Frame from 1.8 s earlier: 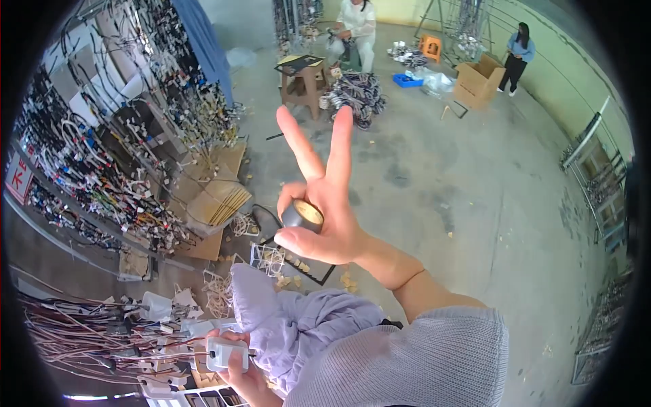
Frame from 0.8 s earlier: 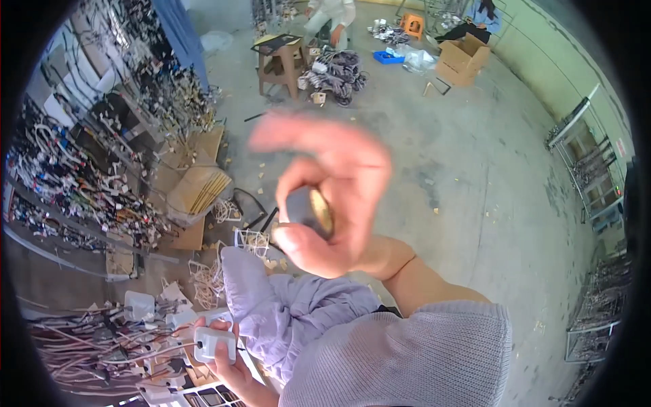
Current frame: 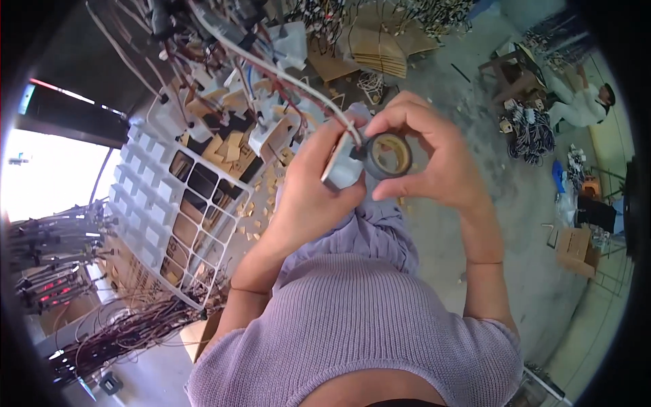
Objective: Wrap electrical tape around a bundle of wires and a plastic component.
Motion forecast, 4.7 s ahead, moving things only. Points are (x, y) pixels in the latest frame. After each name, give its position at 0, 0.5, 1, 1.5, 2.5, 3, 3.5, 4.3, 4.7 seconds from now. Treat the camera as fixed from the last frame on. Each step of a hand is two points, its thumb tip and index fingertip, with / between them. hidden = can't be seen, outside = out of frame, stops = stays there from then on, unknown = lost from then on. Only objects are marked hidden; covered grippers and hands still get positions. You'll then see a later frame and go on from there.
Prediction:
gray electrical tape roll: (388, 156) (358, 181) (340, 158) (350, 135) (339, 151) (338, 162) (294, 151) hidden hidden
white plastic housing with wires: (345, 163) (340, 144) (355, 225) (341, 192) (321, 207) (346, 210) (320, 178) (326, 225) (286, 232)
left hand: (362, 177)/(358, 122) (354, 150)/(335, 110) (321, 240)/(399, 242) (337, 214)/(383, 196) (306, 212)/(363, 212) (346, 198)/(376, 202) (337, 176)/(328, 153) (329, 188)/(346, 197) (313, 230)/(311, 224)
right hand: (375, 197)/(373, 132) (358, 226)/(347, 115) (383, 192)/(319, 180) (359, 155)/(342, 162) (352, 185)/(320, 159) (348, 198)/(315, 155) (324, 166)/(311, 136) (317, 187)/(311, 182) (317, 225)/(327, 224)

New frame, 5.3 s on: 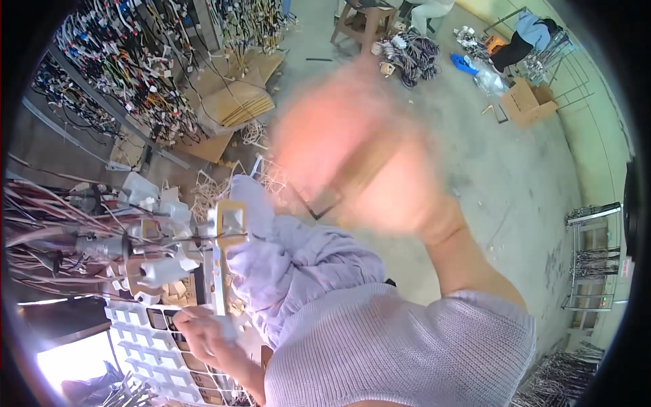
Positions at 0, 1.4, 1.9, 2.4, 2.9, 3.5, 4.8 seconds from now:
gray electrical tape roll: hidden (192, 266) (216, 275) (231, 285) (203, 304) (200, 288) (210, 271)
white plastic housing with wires: hidden (191, 323) (204, 320) (212, 311) (228, 316) (231, 336) (213, 294)
left hand: (229, 316)/(223, 310) (228, 296)/(185, 290) (236, 291)/(189, 287) (242, 291)/(202, 276) (253, 316)/(248, 273) (250, 350)/(278, 305) (240, 287)/(228, 263)
right hand: (288, 231)/(306, 275) (197, 280)/(177, 254) (228, 298)/(191, 260) (253, 299)/(209, 292) (232, 308)/(182, 279) (235, 292)/(221, 309) (209, 280)/(208, 269)

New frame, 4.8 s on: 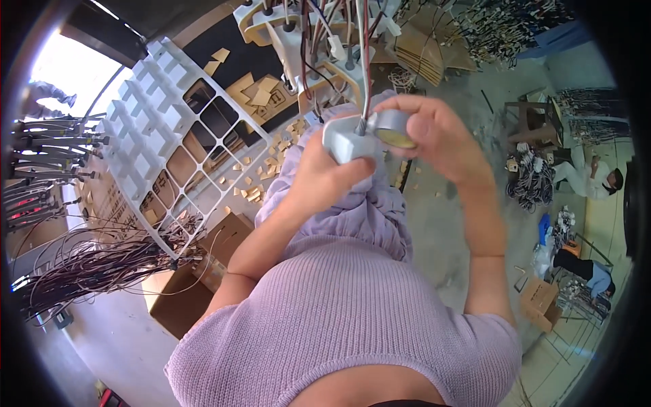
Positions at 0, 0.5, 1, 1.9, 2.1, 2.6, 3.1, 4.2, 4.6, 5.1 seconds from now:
gray electrical tape roll: (395, 128) (396, 131) (375, 121) hidden hidden (472, 183) (383, 122) (384, 147) (325, 112) (348, 123)
white plastic housing with wires: (352, 141) (363, 187) (359, 177) (325, 195) (340, 210) (498, 114) hidden hidden hidden hidden
white plastic housing with wires: hidden hidden (319, 63) (319, 63) (319, 63) (296, 50) (268, 105) (333, 127) (361, 165) (370, 197)
left hand: (371, 166)/(376, 137) (356, 145)/(401, 188) (367, 174)/(375, 150) (348, 198)/(346, 190) (355, 205)/(353, 193) (315, 65)/(271, 33) (284, 105)/(281, 61) (349, 146)/(345, 91) (362, 194)/(392, 156) (336, 230)/(404, 222)
right hand: (407, 136)/(374, 121) (392, 175)/(359, 125) (355, 132)/(362, 96) (375, 199)/(383, 188) (435, 215)/(429, 214) (499, 176)/(457, 200) (380, 160)/(367, 96) (388, 187)/(360, 120) (382, 148)/(355, 65) (375, 154)/(361, 151)

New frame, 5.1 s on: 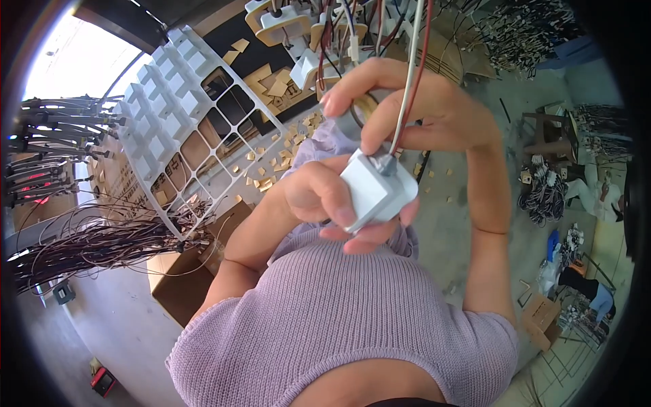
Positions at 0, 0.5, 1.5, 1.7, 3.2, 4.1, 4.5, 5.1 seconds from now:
gray electrical tape roll: (358, 115) (400, 138) (393, 177) (384, 142) (390, 118) (416, 174) (591, 183) (336, 44)
white plastic housing with wires: (375, 189) (352, 132) (381, 237) (370, 209) (349, 170) (336, 180) (344, 134) hidden
left hand: (339, 218)/(408, 217) (366, 149)/(363, 108) (324, 240)/(397, 275) (321, 220)/(396, 245) (358, 144)/(371, 140) (355, 187)/(359, 171) (359, 158)/(345, 126) (222, 49)/(239, 31)
right hand: (383, 147)/(369, 142) (389, 167)/(374, 117) (422, 216)/(341, 162) (398, 175)/(351, 140) (357, 140)/(355, 109) (389, 188)/(400, 182) (610, 168)/(595, 178) (342, 13)/(306, 36)

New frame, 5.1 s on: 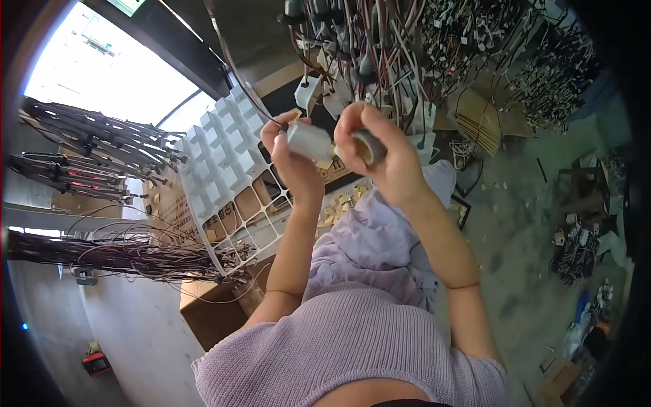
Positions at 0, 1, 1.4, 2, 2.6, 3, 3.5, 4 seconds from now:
gray electrical tape roll: (364, 149) (395, 197) (366, 217) (381, 210) (415, 189) (374, 179) (415, 192) (395, 203)
white plastic housing with wires: (308, 140) (356, 186) (356, 175) (371, 254) (372, 206) (369, 224) (364, 224) (381, 249)
left hand: (277, 131)/(292, 111) (373, 209)/(371, 160) (374, 185)/(364, 150) (345, 260)/(390, 288) (385, 225)/(394, 203) (360, 178)/(399, 206) (363, 216)/(390, 234) (381, 223)/(411, 234)
right hand: (369, 121)/(342, 138) (391, 224)/(379, 178) (375, 244)/(367, 167) (396, 231)/(372, 212) (407, 203)/(395, 185) (394, 227)/(380, 170) (409, 217)/(394, 187) (398, 236)/(377, 183)

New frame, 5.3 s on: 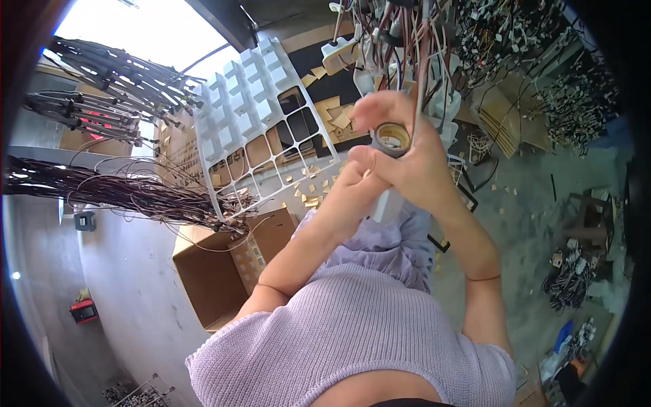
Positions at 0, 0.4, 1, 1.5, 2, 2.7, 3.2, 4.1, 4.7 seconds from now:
gray electrical tape roll: (392, 139) hidden hidden hidden hidden (394, 151) (371, 171) (353, 131) (361, 150)
white plastic housing with wires: (384, 201) (334, 192) (445, 172) hidden hidden hidden hidden hidden hidden
white plastic housing with wires: hidden hidden hidden (324, 100) (293, 133) (362, 151) (358, 139) (360, 194) (354, 147)
left hand: (388, 165)/(399, 163) (361, 195)/(359, 194) (382, 149)/(365, 96) (289, 100)/(328, 83) (321, 131)/(321, 103) (374, 167)/(382, 117) (369, 150)/(367, 103) (336, 196)/(387, 211) (371, 159)/(364, 127)
right hand: (359, 159)/(367, 127) (378, 202)/(388, 186) (500, 243)/(485, 263) (330, 116)/(321, 116) (338, 152)/(336, 135) (378, 182)/(389, 132) (364, 215)/(362, 123) (374, 160)/(363, 155) (372, 179)/(366, 143)

